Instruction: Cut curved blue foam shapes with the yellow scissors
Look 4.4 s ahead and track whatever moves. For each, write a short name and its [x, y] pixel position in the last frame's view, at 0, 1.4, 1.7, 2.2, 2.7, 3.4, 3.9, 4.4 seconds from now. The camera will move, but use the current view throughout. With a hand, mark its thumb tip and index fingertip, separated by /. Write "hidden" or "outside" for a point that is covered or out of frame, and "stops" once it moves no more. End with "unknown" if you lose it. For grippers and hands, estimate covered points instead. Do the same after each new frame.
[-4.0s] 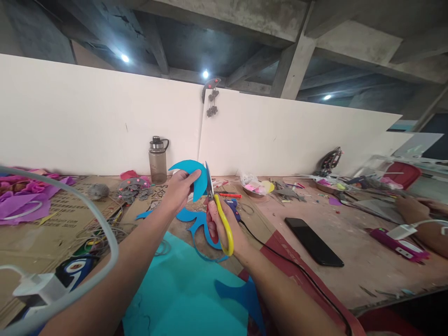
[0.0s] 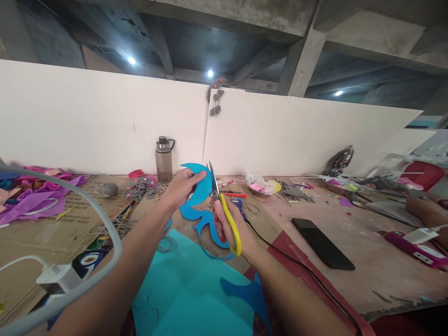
yellow-handled scissors: [223, 209] [223, 209] [222, 210] [221, 211] [221, 211] [227, 206] [230, 202] [229, 203]
blue foam crescent: [204, 183] [203, 186] [203, 186] [199, 187] [200, 190] [212, 185] [216, 178] [212, 171]
left hand: [209, 171]/[198, 187] [210, 173]/[199, 188] [210, 174]/[200, 188] [204, 171]/[195, 186] [208, 176]/[190, 188] [205, 170]/[210, 172] [213, 187]/[210, 173] [205, 175]/[198, 170]
right hand: [214, 200]/[213, 210] [215, 200]/[212, 210] [214, 200]/[214, 211] [211, 202]/[214, 214] [211, 202]/[215, 215] [222, 191]/[220, 209] [227, 187]/[221, 202] [223, 190]/[216, 198]

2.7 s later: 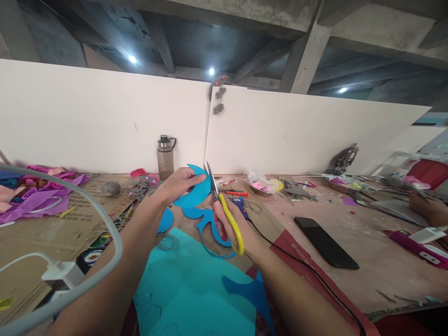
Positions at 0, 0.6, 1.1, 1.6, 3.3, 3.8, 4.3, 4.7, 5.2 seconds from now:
yellow-handled scissors: [223, 209] [229, 205] [232, 200] [231, 202] hidden hidden [232, 203] [234, 200] [227, 204]
blue foam crescent: [202, 189] [213, 183] [217, 176] [214, 170] [213, 175] [213, 176] [217, 177] [219, 175] [212, 183]
left hand: [209, 174]/[192, 186] [207, 168]/[211, 170] [215, 185]/[211, 172] [206, 173]/[199, 168] [217, 176]/[216, 178] [216, 176]/[213, 177] [210, 171]/[213, 176] [214, 174]/[213, 171] [211, 182]/[209, 181]
right hand: [213, 200]/[217, 213] [224, 189]/[222, 208] [229, 186]/[223, 201] [224, 189]/[218, 196] unknown

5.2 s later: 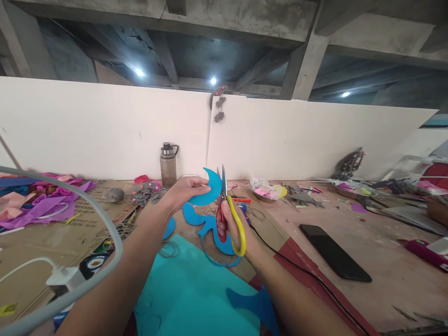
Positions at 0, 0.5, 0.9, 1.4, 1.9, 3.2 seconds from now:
blue foam crescent: [213, 189] [208, 193] [208, 194] [207, 194] [206, 194] [201, 196]
left hand: [212, 188]/[210, 187] [210, 185]/[197, 192] [210, 185]/[195, 191] [208, 185]/[194, 191] [208, 186]/[193, 191] [204, 189]/[191, 195]
right hand: [222, 198]/[223, 213] [218, 201]/[219, 214] [218, 202]/[220, 214] [217, 202]/[219, 214] [216, 203]/[219, 216] [213, 205]/[217, 220]

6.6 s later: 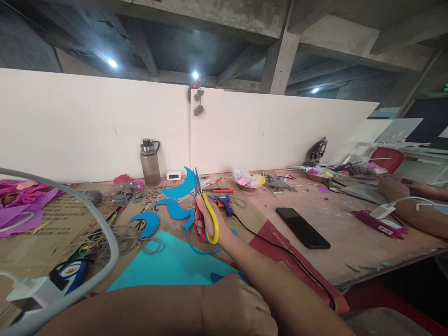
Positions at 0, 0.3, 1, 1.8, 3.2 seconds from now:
blue foam crescent: [186, 187] [192, 173] [181, 188] [178, 191] [178, 193]
left hand: outside/[250, 331] [210, 195]/[195, 204] [184, 173]/[180, 179] [182, 178]/[172, 187] [184, 181]/[171, 188]
right hand: [194, 196]/[195, 204] [196, 194]/[198, 204] [190, 202]/[189, 209] [190, 202]/[187, 212] [189, 203]/[192, 216]

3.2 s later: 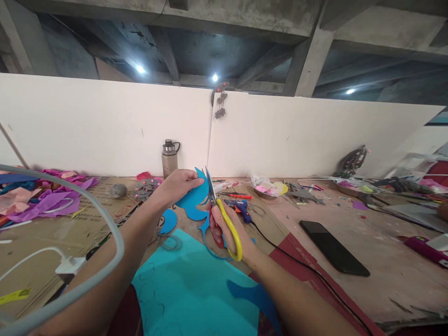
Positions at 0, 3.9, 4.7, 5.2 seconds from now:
blue foam crescent: [199, 192] [193, 197] stops

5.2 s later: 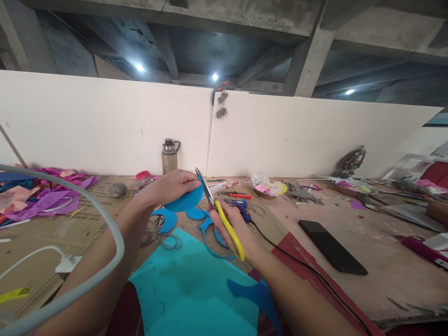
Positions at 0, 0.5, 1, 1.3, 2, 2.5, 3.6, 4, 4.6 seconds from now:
yellow-handled scissors: [218, 211] [229, 204] [232, 201] [233, 201] [236, 201] [227, 208] [226, 207] [209, 227] [197, 252]
blue foam crescent: [192, 198] [198, 206] [203, 211] [199, 197] [191, 163] [188, 162] [187, 161] [194, 155] [210, 166]
left hand: [202, 184]/[186, 189] [212, 193]/[199, 200] [217, 199]/[211, 203] [204, 167]/[196, 158] [208, 169]/[206, 171] [202, 167]/[201, 172] [203, 166]/[199, 172] [205, 164]/[200, 168] [214, 175]/[206, 183]
right hand: [208, 209]/[215, 219] [218, 196]/[218, 202] [214, 205]/[220, 190] unknown

